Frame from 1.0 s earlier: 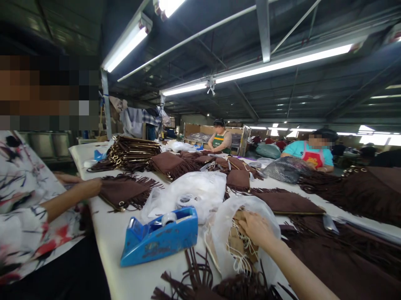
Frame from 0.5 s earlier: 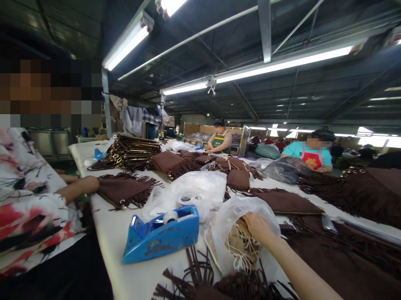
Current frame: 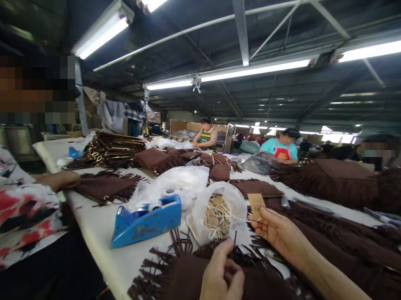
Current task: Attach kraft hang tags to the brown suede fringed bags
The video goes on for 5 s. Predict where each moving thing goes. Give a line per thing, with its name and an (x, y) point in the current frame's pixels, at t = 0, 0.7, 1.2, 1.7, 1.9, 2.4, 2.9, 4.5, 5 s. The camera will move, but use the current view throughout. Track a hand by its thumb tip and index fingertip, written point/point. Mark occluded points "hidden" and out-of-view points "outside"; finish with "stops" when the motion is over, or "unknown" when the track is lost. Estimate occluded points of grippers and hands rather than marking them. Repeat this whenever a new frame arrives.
kraft hang tag with white string: (256, 206) outside outside outside outside outside outside outside outside
left hand: (248, 285)/(245, 249) outside outside outside outside outside outside outside outside
right hand: (256, 209)/(253, 213) outside/(315, 291) outside outside outside outside outside unknown

